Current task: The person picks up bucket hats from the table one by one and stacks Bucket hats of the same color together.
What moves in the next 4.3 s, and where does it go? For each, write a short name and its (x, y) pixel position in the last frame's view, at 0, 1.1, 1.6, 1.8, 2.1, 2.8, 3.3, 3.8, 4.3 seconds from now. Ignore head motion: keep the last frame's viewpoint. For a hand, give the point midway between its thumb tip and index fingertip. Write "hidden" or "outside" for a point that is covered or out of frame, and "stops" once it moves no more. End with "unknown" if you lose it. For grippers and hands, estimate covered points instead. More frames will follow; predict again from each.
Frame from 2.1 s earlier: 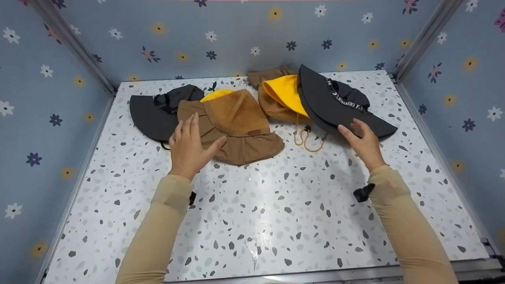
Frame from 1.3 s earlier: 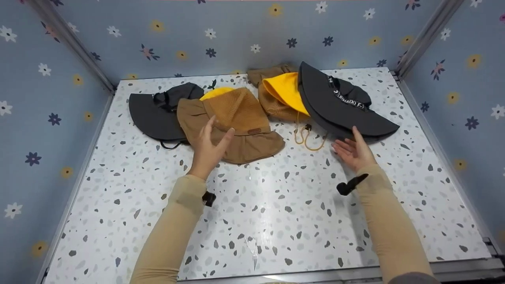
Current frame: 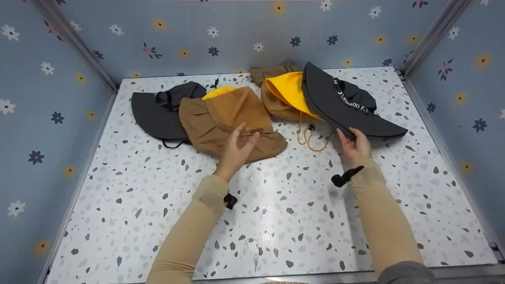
black bucket hat with lettered band: (346, 104) (338, 94) (320, 98) (317, 99) (308, 103) (287, 106) (275, 107) (271, 109) (267, 113)
left hand: (246, 126) (252, 122) (253, 108) (253, 107) (259, 103) (238, 103) (230, 107) (223, 109) (219, 112)
right hand: (345, 123) (332, 119) (321, 123) (319, 124) (313, 128) (302, 130) (308, 123) (318, 116) (318, 117)

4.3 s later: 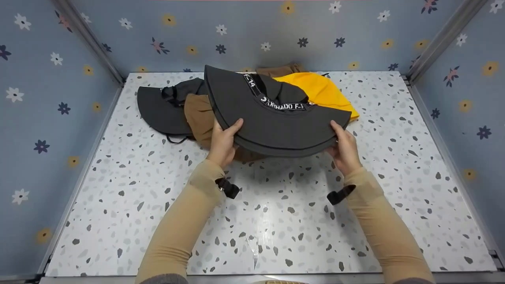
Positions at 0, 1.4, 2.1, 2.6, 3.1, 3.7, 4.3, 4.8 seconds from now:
black bucket hat with lettered band: (273, 111) (264, 137) (250, 146) (239, 158) (230, 168) (221, 177) (218, 181) (216, 182)
left hand: (225, 108) (191, 112) (178, 122) (164, 131) (155, 139) (150, 148) (147, 151) (145, 153)
right hand: (323, 118) (320, 119) (303, 133) (291, 143) (278, 154) (269, 165) (265, 170) (263, 172)

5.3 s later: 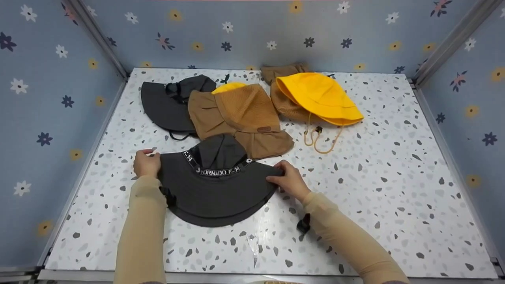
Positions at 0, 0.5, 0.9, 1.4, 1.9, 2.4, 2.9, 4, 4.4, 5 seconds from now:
brown ruffled bucket hat: (239, 119) (239, 119) (239, 119) (239, 119) (239, 119) (239, 119) (239, 119) (240, 118) (240, 115) (243, 102)
left hand: (148, 149) (151, 148) (161, 151) (162, 154) (168, 146) (178, 122) (195, 125) (193, 122) (212, 119) (241, 131)
right hand: (264, 170) (263, 168) (263, 168) (261, 170) (271, 154) (288, 140) (283, 139) (271, 127) (270, 119) (274, 107)

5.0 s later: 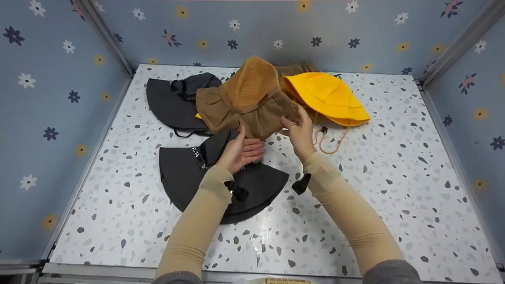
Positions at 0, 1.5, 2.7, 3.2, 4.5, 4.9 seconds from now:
brown ruffled bucket hat: (249, 100) (286, 115) (292, 119) (297, 127) (324, 156) (333, 164)
left hand: (246, 130) (234, 117) (234, 114) (237, 113) (264, 132) (271, 143)
right hand: (280, 106) (320, 116) (336, 121) (346, 126) (383, 138) (393, 150)

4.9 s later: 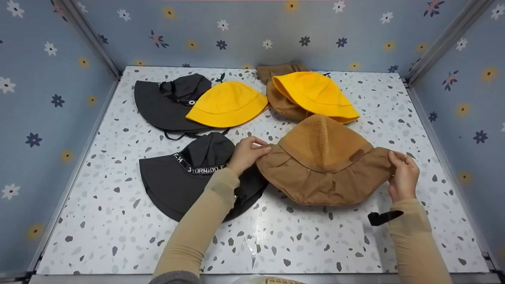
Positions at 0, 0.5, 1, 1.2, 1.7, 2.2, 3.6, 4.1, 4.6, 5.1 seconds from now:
brown ruffled bucket hat: (324, 163) (332, 170) (333, 175) (332, 175) (330, 174) stops
left hand: (263, 143) (272, 149) (273, 154) (273, 156) (270, 156) (270, 157) (281, 169) (280, 170) (277, 166) (241, 118)
right hand: (382, 147) (388, 156) (386, 161) (385, 163) (382, 166) (376, 166) (352, 169) stops

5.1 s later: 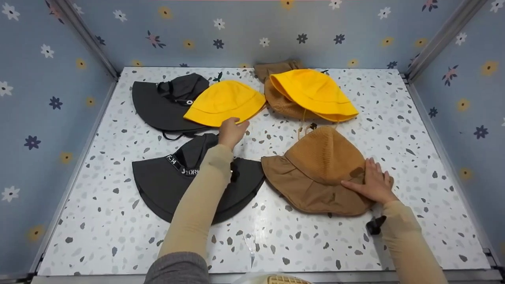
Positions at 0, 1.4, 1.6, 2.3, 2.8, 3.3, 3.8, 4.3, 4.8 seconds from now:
yellow bucket hat: (226, 103) (226, 102) (226, 102) (225, 99) (220, 90) (225, 84) (259, 90) (270, 94) (273, 99)
left hand: (238, 117) (202, 111) (201, 110) (211, 109) (205, 101) (204, 100) (228, 103) (236, 106) (223, 96)
right hand: (349, 167) (336, 127) (324, 121) (303, 124) (298, 123) (296, 117) (296, 106) (301, 103) (303, 108)

